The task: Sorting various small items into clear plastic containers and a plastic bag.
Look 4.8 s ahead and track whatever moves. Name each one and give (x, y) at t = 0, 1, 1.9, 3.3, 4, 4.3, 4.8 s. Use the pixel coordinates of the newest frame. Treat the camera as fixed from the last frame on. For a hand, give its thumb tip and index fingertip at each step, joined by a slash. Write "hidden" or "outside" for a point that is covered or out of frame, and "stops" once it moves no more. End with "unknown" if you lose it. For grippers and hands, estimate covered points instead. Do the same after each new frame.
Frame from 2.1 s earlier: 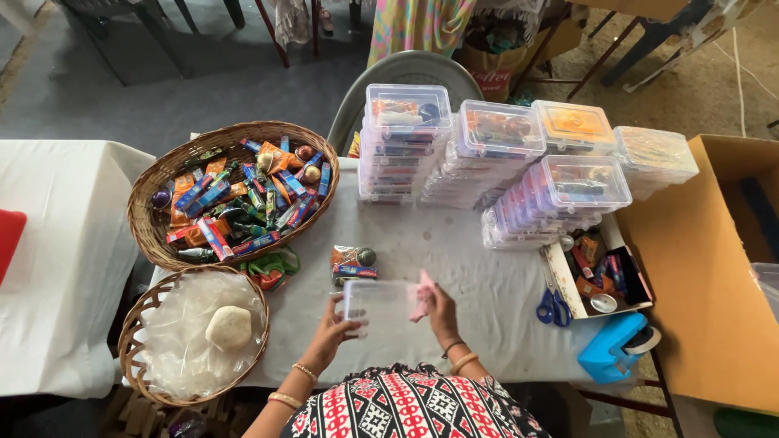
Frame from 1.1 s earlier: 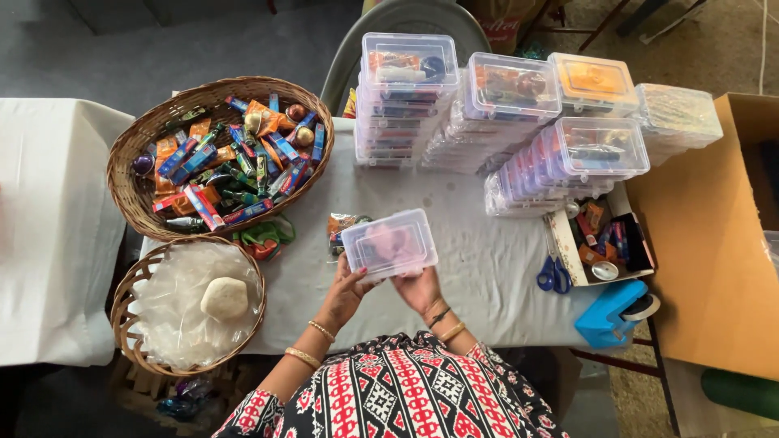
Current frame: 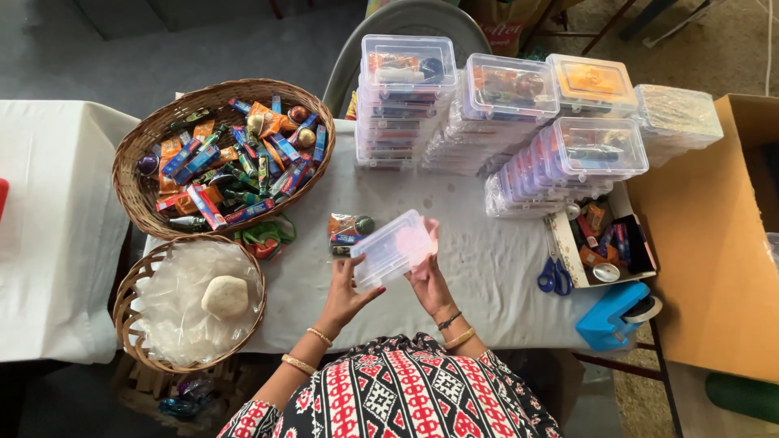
clear hinged plastic box: (391, 249) (370, 261) (362, 256) (346, 261) (393, 289) (434, 257) (429, 248)
pink cloth: (419, 246) (442, 249) (356, 294) (401, 293) (456, 259) stops
left hand: (384, 291)/(364, 256) (325, 259)/(348, 257) (319, 253)/(344, 256) (306, 261)/(324, 266) (325, 330)/(332, 329) unknown
right hand: (433, 253)/(432, 224) (458, 246)/(444, 246) (368, 314)/(359, 299) (407, 287)/(400, 282) (421, 290)/(418, 278) (454, 270)/(456, 259) (447, 263)/(457, 248)

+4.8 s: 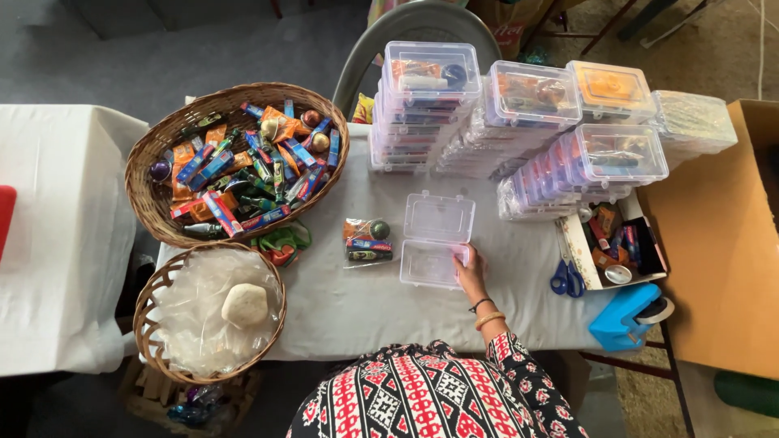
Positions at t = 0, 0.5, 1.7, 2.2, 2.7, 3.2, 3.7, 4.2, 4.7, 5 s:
clear hinged plastic box: (436, 242) (427, 232) (425, 213) (428, 208) (427, 198) stops
small clear bag of toiletries: (368, 241) (368, 241) (372, 232) (369, 245) (367, 260) (377, 258) (392, 247) (426, 217) stops
right hand: (453, 257)/(463, 242) (451, 249)/(461, 232) (452, 250)/(456, 237) (454, 249)/(461, 233) (450, 261)/(454, 246) (406, 268)/(411, 247) (396, 264)/(403, 248) (430, 225)/(439, 219) (431, 225)/(443, 219) (435, 230)/(446, 212)

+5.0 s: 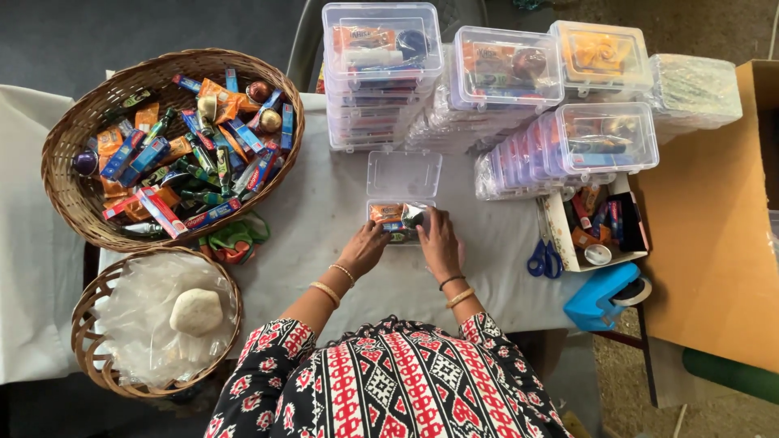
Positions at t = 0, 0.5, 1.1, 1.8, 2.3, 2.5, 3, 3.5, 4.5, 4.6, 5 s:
left hand: (383, 245)/(387, 238) (389, 254)/(389, 244) (388, 258)/(393, 228) (385, 259)/(394, 229) (386, 263)/(394, 233) (386, 263)/(395, 234) (386, 265)/(396, 234) (385, 265)/(395, 233) (376, 267)/(386, 237) (376, 267)/(386, 236) (373, 217)/(356, 187)
right hand: (417, 227)/(429, 208) (412, 227)/(417, 203) (416, 218)/(428, 201) (415, 219)/(420, 203) (419, 222)/(422, 204) (422, 224)/(419, 206) (420, 222)/(422, 206) (423, 223)/(425, 211) (421, 234)/(420, 209) (423, 233)/(422, 209) (444, 260)/(442, 242)

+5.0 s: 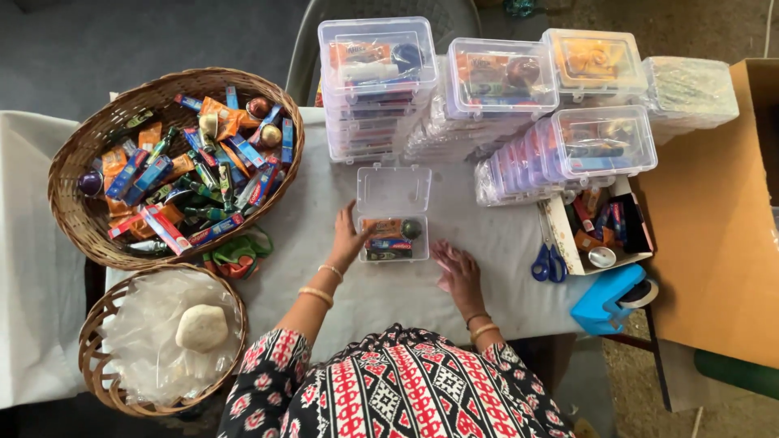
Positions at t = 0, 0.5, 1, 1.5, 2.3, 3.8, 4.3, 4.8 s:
clear hinged plastic box: (393, 215) (393, 215) (394, 222) (384, 233) (392, 242) (368, 206) (386, 210) (438, 204)
pink cloth: (446, 255) (395, 201) (420, 225) (393, 205) (429, 218) (448, 239) stops
small clear bag of toiletries: (392, 238) (392, 238) (392, 238) (382, 234) (392, 242) (368, 207) (386, 211) (436, 205)
left hand: (375, 227)/(357, 198) (365, 203)/(357, 188) (350, 206)/(356, 198) (368, 249)/(358, 230) (371, 252)/(358, 234) (355, 226)/(336, 200) (363, 228)/(347, 208) (411, 220)/(398, 198)
right hand: (447, 268)/(444, 250) (402, 221)/(399, 207) (432, 249)/(420, 231) (399, 222)/(391, 211) (431, 233)/(430, 224) (448, 264)/(452, 245) stops

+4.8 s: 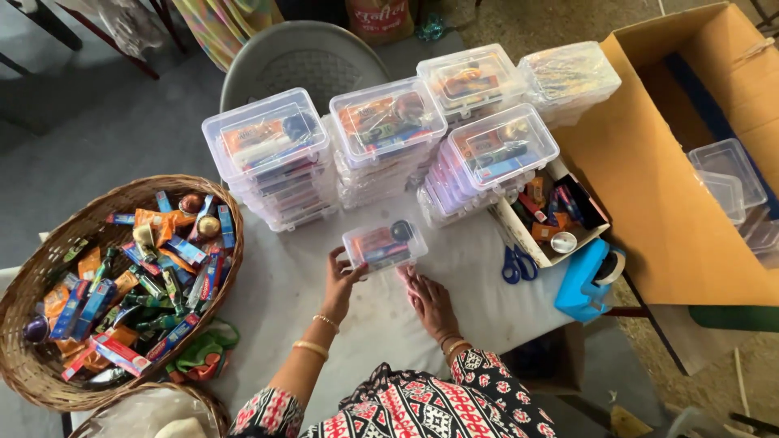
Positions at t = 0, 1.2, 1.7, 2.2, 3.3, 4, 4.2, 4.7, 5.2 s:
clear hinged plastic box: (383, 245) (390, 223) stops
pink cloth: (408, 280) (420, 273) (417, 277) (415, 277) (304, 310) (387, 308) (419, 310) (417, 307) (409, 311)
small clear bag of toiletries: (383, 246) (389, 223) stops
small round blue-lidded jar: hidden hidden hidden (169, 309) (319, 340) (304, 308) (302, 307) (299, 314) (299, 314)
left hand: (365, 266)/(348, 248) (334, 356)/(331, 331) (195, 320)/(189, 311) (174, 316)/(153, 306) (338, 347)/(311, 322) (313, 314)/(299, 295) (309, 314)/(302, 293) (222, 252)/(213, 241) (202, 308)/(195, 299)
right hand: (415, 299)/(413, 278) (425, 296)/(424, 278) (422, 297)/(419, 278) (421, 299)/(418, 280) (318, 324)/(315, 326) (389, 303)/(390, 302) (415, 301)/(422, 303) (416, 314)/(418, 301) (405, 301)/(406, 291)

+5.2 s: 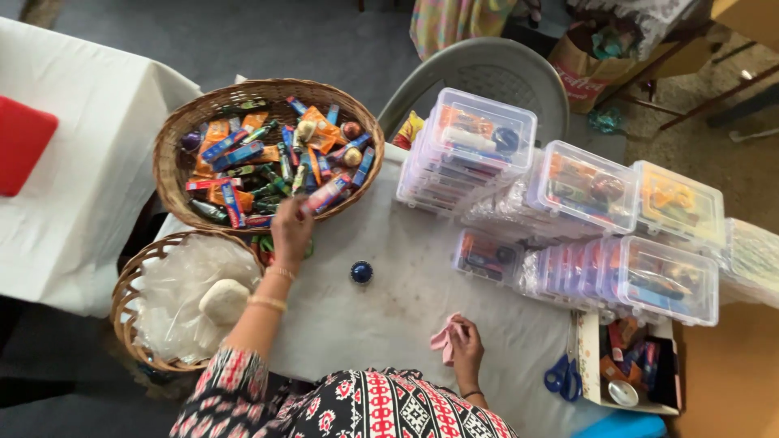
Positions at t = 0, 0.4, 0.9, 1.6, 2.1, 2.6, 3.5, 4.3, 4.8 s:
pink cloth: (446, 337) (378, 326) (412, 334) (433, 324) (426, 319) (427, 320) (428, 343) (388, 290) (391, 289)
small red toothpaste carton: (304, 207) (369, 314) (389, 313) (406, 271) (404, 268) (404, 268) (404, 268) (404, 268) hidden
orange sachet: (230, 197) (230, 197) (230, 197) (230, 197) (230, 197) (230, 197) (243, 176) (322, 234) (383, 278)
red and blue toothpaste carton: (232, 204) (232, 204) (232, 204) (232, 204) (225, 190) (252, 172) (264, 171) stops
left hand: (308, 210)/(309, 200) (371, 324)/(376, 311) (377, 311)/(379, 304) (386, 284)/(389, 277) (254, 208)/(243, 194) (256, 199)/(264, 173) (254, 189)/(244, 184) (388, 264)/(414, 270) (376, 249)/(420, 249)
right hand: (449, 327)/(454, 320) (371, 331)/(375, 302) (408, 327)/(410, 312) (433, 329)/(437, 314) (429, 333)/(429, 317) (429, 332)/(430, 315) (431, 353)/(433, 342) (378, 342)/(387, 299) (389, 336)/(394, 298)

